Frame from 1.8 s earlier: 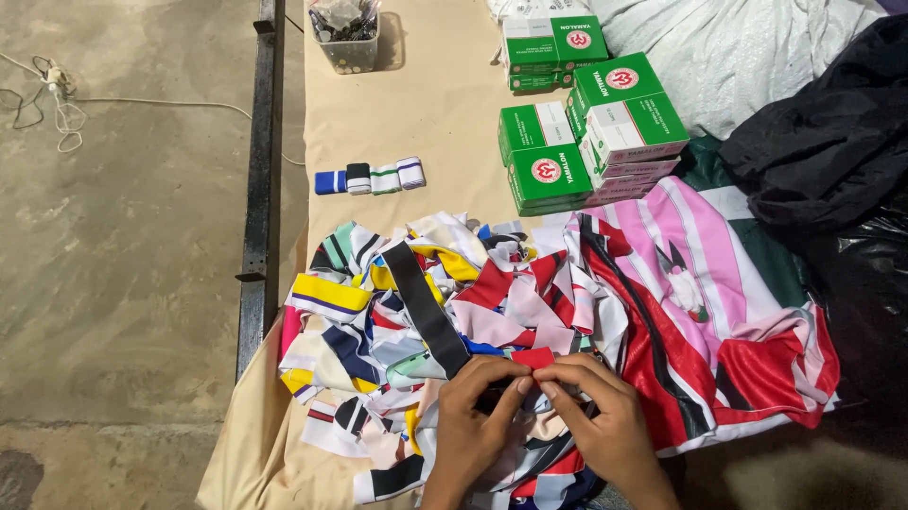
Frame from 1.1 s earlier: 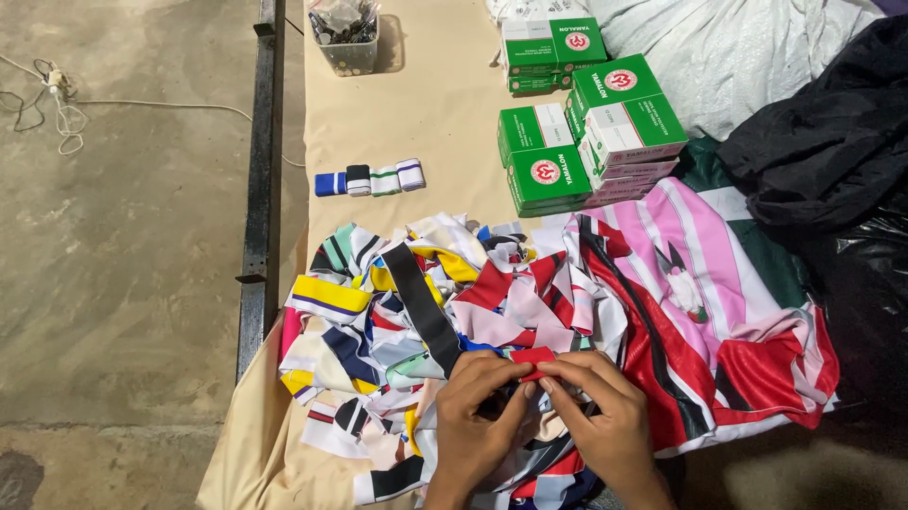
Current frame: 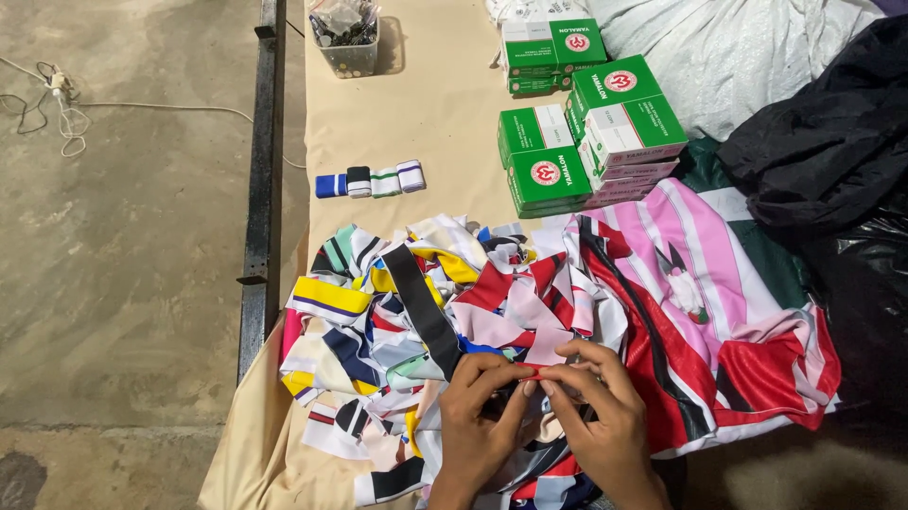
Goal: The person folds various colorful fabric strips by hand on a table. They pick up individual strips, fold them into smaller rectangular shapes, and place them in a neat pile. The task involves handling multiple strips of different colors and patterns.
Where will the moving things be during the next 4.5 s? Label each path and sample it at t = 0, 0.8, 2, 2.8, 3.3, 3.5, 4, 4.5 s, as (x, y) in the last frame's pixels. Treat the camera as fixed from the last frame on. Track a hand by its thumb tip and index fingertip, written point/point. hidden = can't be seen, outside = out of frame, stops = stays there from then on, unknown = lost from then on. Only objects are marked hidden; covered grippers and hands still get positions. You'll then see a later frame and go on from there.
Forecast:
left hand: (531, 379)/(532, 367) (537, 389)/(529, 355) (529, 385)/(532, 376) (527, 385)/(533, 374) (532, 383)/(533, 363) (534, 384)/(534, 367) (530, 385)/(534, 368) (538, 397)/(519, 336)
right hand: (547, 382)/(541, 369) (554, 379)/(550, 360) (545, 390)/(536, 377) (546, 387)/(541, 376) (546, 385)/(541, 367) (549, 384)/(544, 372) (555, 389)/(551, 378) (547, 372)/(550, 351)

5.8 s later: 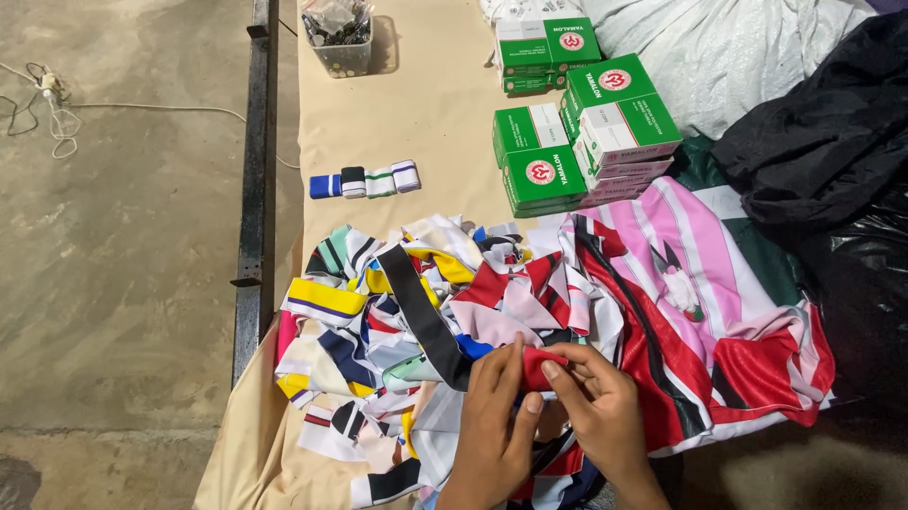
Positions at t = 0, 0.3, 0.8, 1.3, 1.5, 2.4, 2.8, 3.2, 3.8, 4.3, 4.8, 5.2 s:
red and pink fabric strip: (541, 368) (541, 370) (535, 366) (532, 367) (535, 366) (530, 375) (524, 384) (510, 371) (508, 372) (519, 368) stops
left hand: (533, 390)/(514, 331) (525, 380)/(526, 364) (518, 374)/(520, 358) (517, 379)/(522, 370) (525, 384)/(528, 372) (521, 388)/(519, 381) (517, 382)/(522, 383) (497, 371)/(505, 368) (496, 368)/(502, 366) (515, 369)/(511, 358) (520, 379)/(527, 364) (520, 380)/(521, 361)
right hand: (548, 369)/(543, 352) (549, 372)/(543, 354) (545, 384)/(546, 333) (543, 396)/(538, 376) (547, 390)/(539, 368) (544, 392)/(533, 379) (552, 387)/(558, 335) (522, 406)/(524, 324) (520, 408)/(522, 330) (536, 394)/(541, 371) (539, 383)/(531, 358) (537, 379)/(527, 357)

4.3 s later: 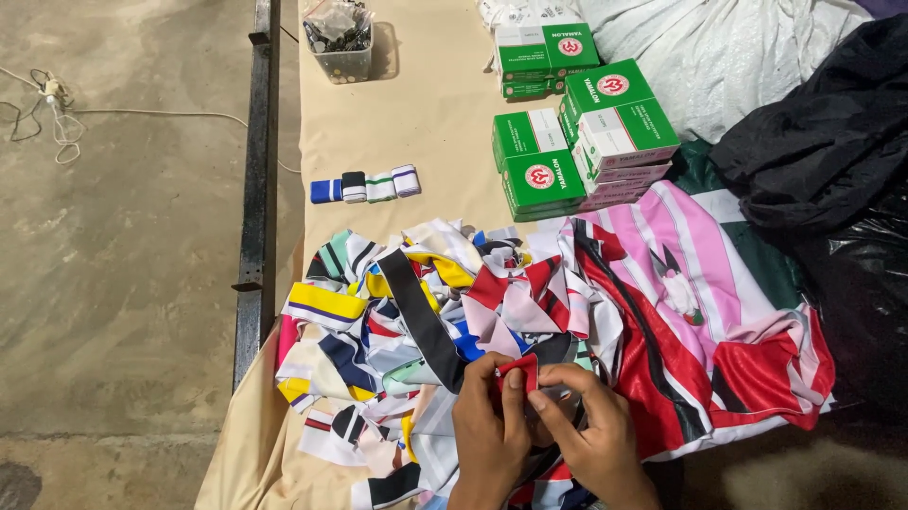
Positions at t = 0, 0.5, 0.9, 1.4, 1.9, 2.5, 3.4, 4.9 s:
left hand: (514, 373)/(510, 362) (519, 384)/(526, 369) (519, 385)/(519, 365) (508, 380)/(511, 374) (505, 379)/(510, 375) (499, 384)/(484, 368) (516, 381)/(522, 367) (528, 379)/(532, 371)
right hand: (536, 398)/(540, 375) (538, 387)/(530, 362) (536, 383)/(526, 362) (536, 384)/(526, 352) (526, 381)/(518, 349) (526, 386)/(528, 340) (540, 378)/(533, 367) (543, 396)/(543, 335)

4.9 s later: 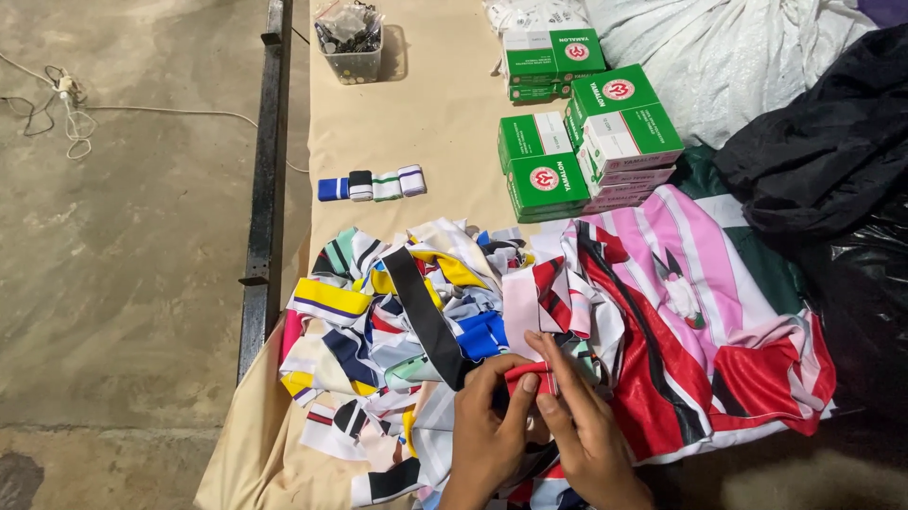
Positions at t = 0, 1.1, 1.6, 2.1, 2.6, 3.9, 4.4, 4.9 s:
left hand: (528, 376)/(533, 369) (524, 372)/(531, 362) (531, 395)/(531, 375) (527, 390)/(530, 377) (532, 384)/(525, 342) (524, 388)/(531, 367) (525, 390)/(533, 373) (524, 391)/(531, 377)
right hand: (544, 393)/(544, 333) (551, 397)/(550, 382) (549, 394)/(542, 368) (550, 395)/(540, 381) (549, 392)/(544, 371) stops

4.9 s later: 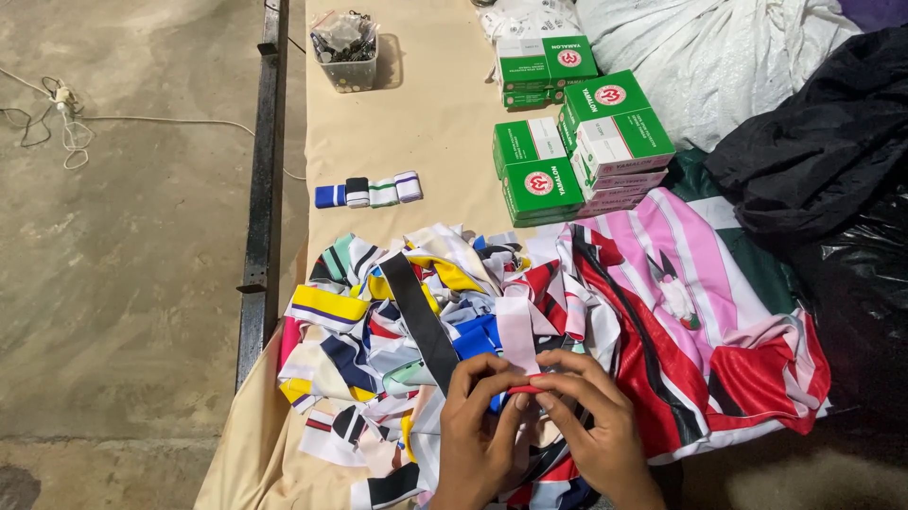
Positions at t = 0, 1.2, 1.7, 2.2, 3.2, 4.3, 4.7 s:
left hand: (520, 391)/(527, 377) (524, 395)/(532, 384) (523, 395)/(526, 375) (507, 390)/(506, 376) (520, 392)/(516, 367) (524, 397)/(529, 383) (530, 397)/(535, 370)
right hand: (543, 397)/(533, 374) (545, 396)/(537, 374) (538, 396)/(528, 368) (540, 399)/(536, 352) (544, 396)/(551, 378) (541, 403)/(536, 382) (542, 395)/(537, 380)

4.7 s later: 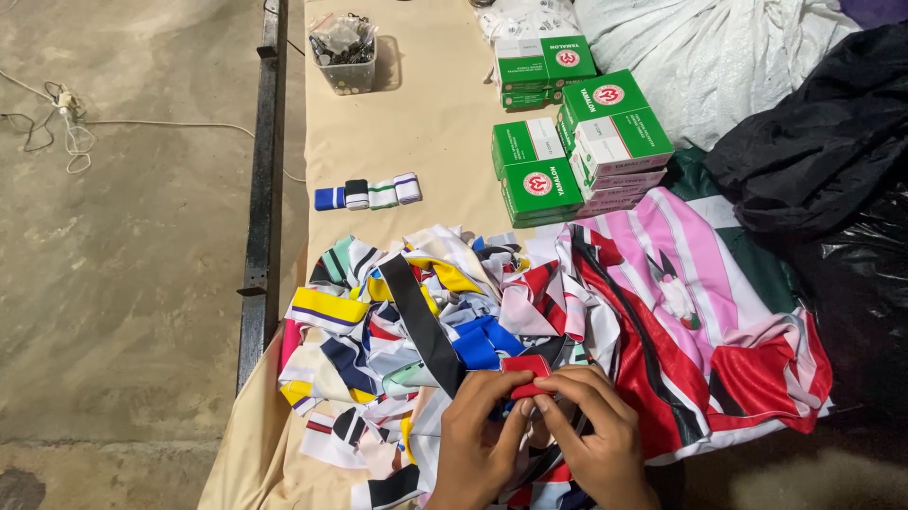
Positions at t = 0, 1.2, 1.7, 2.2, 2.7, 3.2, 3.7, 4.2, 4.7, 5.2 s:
left hand: (530, 399)/(535, 372) (510, 380)/(513, 366) (505, 377)/(519, 373) (521, 384)/(526, 392) (522, 379)/(524, 355) (520, 381)/(515, 337) (519, 384)/(523, 380) (511, 383)/(515, 378) (509, 383)/(517, 378) (516, 387)/(522, 373)
right hand: (541, 396)/(537, 381) (535, 394)/(530, 357) (529, 405)/(518, 382) (545, 389)/(537, 360) (539, 385)/(532, 373) (535, 386)/(528, 370) (537, 385)/(528, 366) (529, 395)/(521, 380) (533, 395)/(524, 374) (542, 394)/(534, 369)

